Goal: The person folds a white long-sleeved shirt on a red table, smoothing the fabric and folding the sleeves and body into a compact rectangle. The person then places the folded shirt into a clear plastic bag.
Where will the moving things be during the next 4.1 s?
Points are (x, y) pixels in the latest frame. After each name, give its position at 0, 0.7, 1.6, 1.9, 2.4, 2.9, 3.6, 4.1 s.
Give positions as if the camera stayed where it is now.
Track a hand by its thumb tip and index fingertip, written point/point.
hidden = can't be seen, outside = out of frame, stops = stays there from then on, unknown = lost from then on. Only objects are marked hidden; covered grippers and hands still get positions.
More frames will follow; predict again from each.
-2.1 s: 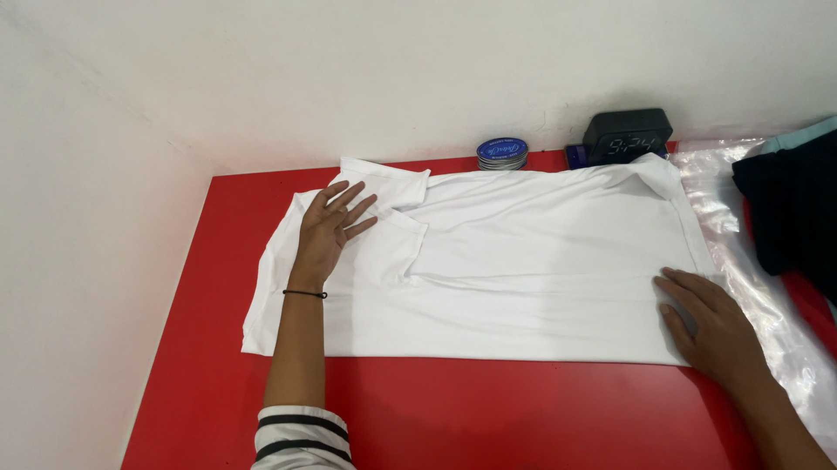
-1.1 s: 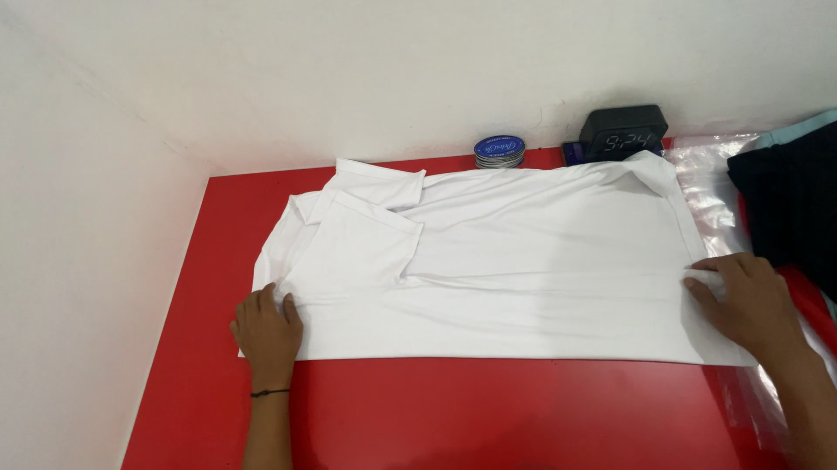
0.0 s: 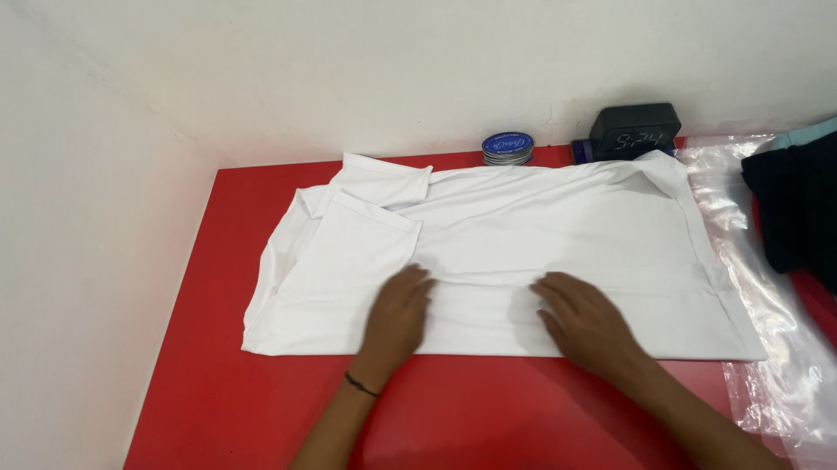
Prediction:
left hand: (426, 297)/(434, 282) (348, 292)/(337, 258) (271, 295)/(260, 307) (258, 299)/(247, 316) (273, 299)/(257, 287) (430, 294)/(377, 248) (384, 255)/(386, 232) (380, 237)/(356, 212)
right hand: (542, 309)/(537, 288) (624, 317)/(621, 266) (680, 287)/(681, 259) (691, 259)/(700, 255) (648, 269)/(658, 244) (531, 335)/(523, 287) (642, 311)/(651, 261) (643, 313)/(653, 262)

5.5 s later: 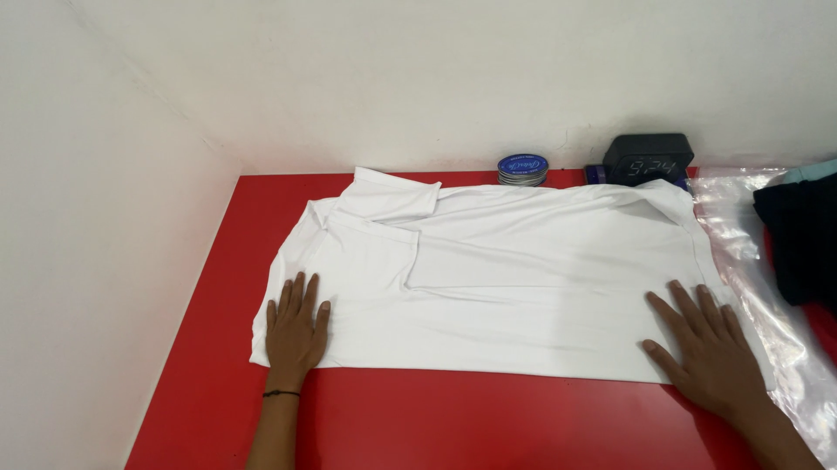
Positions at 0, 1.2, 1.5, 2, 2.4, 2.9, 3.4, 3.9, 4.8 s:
left hand: (324, 304)/(313, 275) (273, 318)/(250, 297) (274, 293)/(267, 271) (360, 261)/(349, 239) (356, 254)/(346, 234) (340, 229)/(344, 224) (299, 271)/(303, 257) (294, 358)/(305, 348) (369, 327)/(356, 291)
right hand: (648, 347)/(651, 296) (691, 335)/(711, 288) (576, 296)/(594, 247) (426, 346)/(414, 300) (473, 306)/(479, 260) (417, 246)/(421, 231) (409, 265)/(407, 255) (389, 350)/(394, 349) (388, 368)/(375, 326)

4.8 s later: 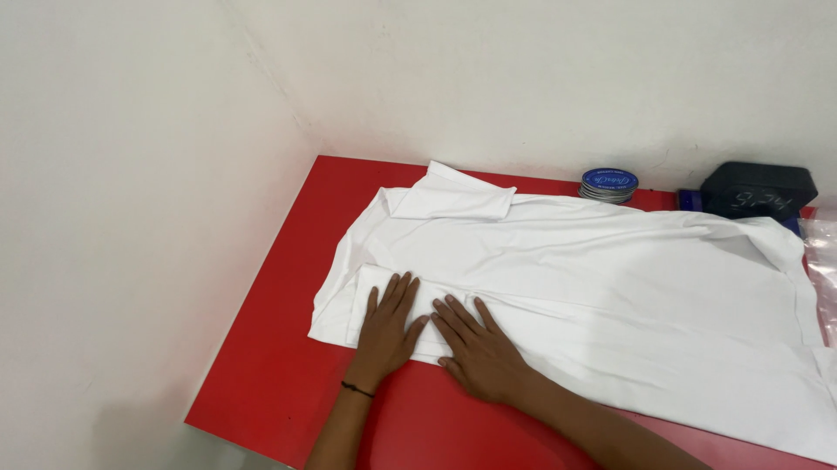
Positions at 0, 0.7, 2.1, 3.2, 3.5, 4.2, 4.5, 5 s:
white shirt: (569, 300) (568, 299) (570, 318) (565, 325) (559, 325) (569, 328) (573, 328) (567, 339)
left hand: (426, 316)/(416, 279) (428, 324)/(415, 278) (430, 313)/(416, 272) (454, 211)/(454, 202) (458, 206)/(466, 185) (434, 166)/(445, 160) (416, 180)/(424, 173) (389, 235)/(397, 225)
right hand: (439, 359)/(432, 315) (631, 371)/(649, 309) (722, 419)/(773, 367) (787, 261)/(796, 251) (800, 260)/(799, 254) (775, 279)/(786, 268) (818, 274)/(817, 256) (795, 294)/(801, 280)

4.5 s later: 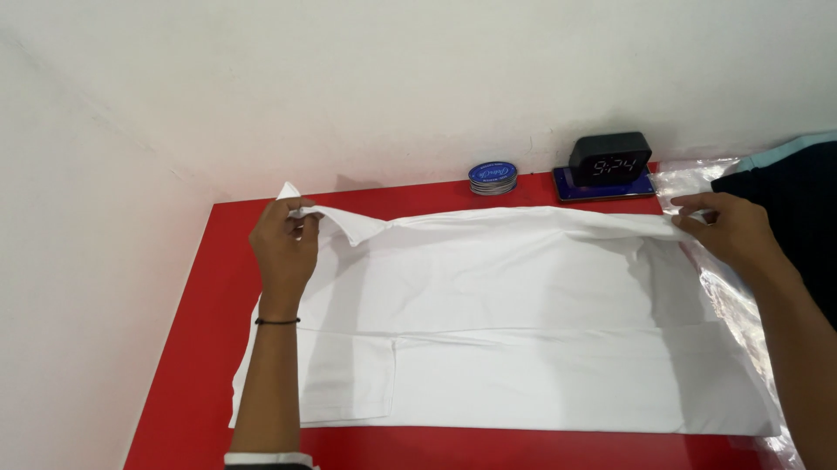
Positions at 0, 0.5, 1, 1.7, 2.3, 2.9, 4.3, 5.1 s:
white shirt: (492, 320) (492, 331) (495, 336) (497, 339) (506, 343) (500, 343) stops
left hand: (308, 214)/(313, 206) (298, 273)/(304, 262) (293, 319)/(300, 305) (286, 365)/(289, 362) (292, 310)/(273, 297) (308, 279)/(298, 295) (273, 304)/(269, 325) (302, 297)/(289, 289)
right hand: (678, 220)/(675, 205) (668, 240)/(671, 227) (711, 270)/(704, 253) (722, 305)/(711, 289) (708, 297)/(726, 277) (707, 296)/(686, 283) (708, 288)/(700, 261) (688, 287)/(693, 262)

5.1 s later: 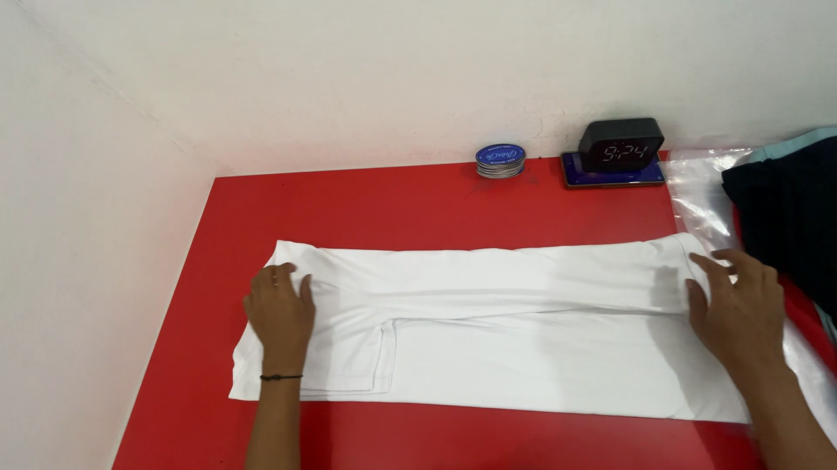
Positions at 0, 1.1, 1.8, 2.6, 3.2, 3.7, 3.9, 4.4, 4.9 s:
white shirt: (497, 328) (497, 329) (496, 328) (495, 329) (493, 329) (497, 324) (500, 323) (503, 324) (483, 315)
left hand: (304, 277)/(291, 268) (468, 296)/(472, 288) (410, 315)/(409, 297) (439, 290)/(444, 269) (429, 306)/(413, 253) (312, 264)/(294, 240) (290, 266)/(266, 246) (322, 274)/(316, 242) (341, 273)/(324, 242)
right hand: (694, 280)/(700, 255) (574, 294)/(570, 286) (565, 312)/(565, 303) (570, 285)/(562, 272) (607, 287)/(607, 241) (623, 277)/(640, 229) (625, 276)/(641, 230) (617, 280)/(644, 231) (545, 289)/(549, 233)

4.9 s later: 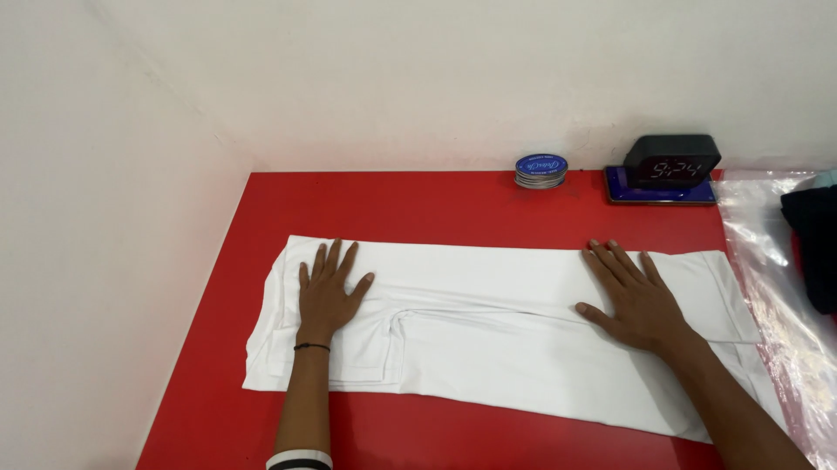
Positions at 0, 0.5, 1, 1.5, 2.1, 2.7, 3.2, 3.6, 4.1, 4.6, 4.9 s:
left hand: (370, 275)/(354, 243) (360, 270)/(340, 240) (323, 288)/(320, 262) (298, 291)/(298, 271) (305, 345)/(308, 337) (314, 360)/(320, 339) (295, 269)/(292, 266) (307, 259)/(305, 263) (312, 252)/(307, 259) (313, 247)/(306, 244) (355, 267)/(352, 246)
right hand: (578, 306)/(586, 249) (651, 279)/(673, 235) (593, 303)/(592, 257) (526, 305)/(521, 268) (385, 374)/(386, 364) (378, 338)/(370, 335) (394, 267)/(396, 266) (403, 260)/(409, 260) (406, 253)/(414, 255) (407, 257)/(413, 241) (374, 284)/(372, 252)

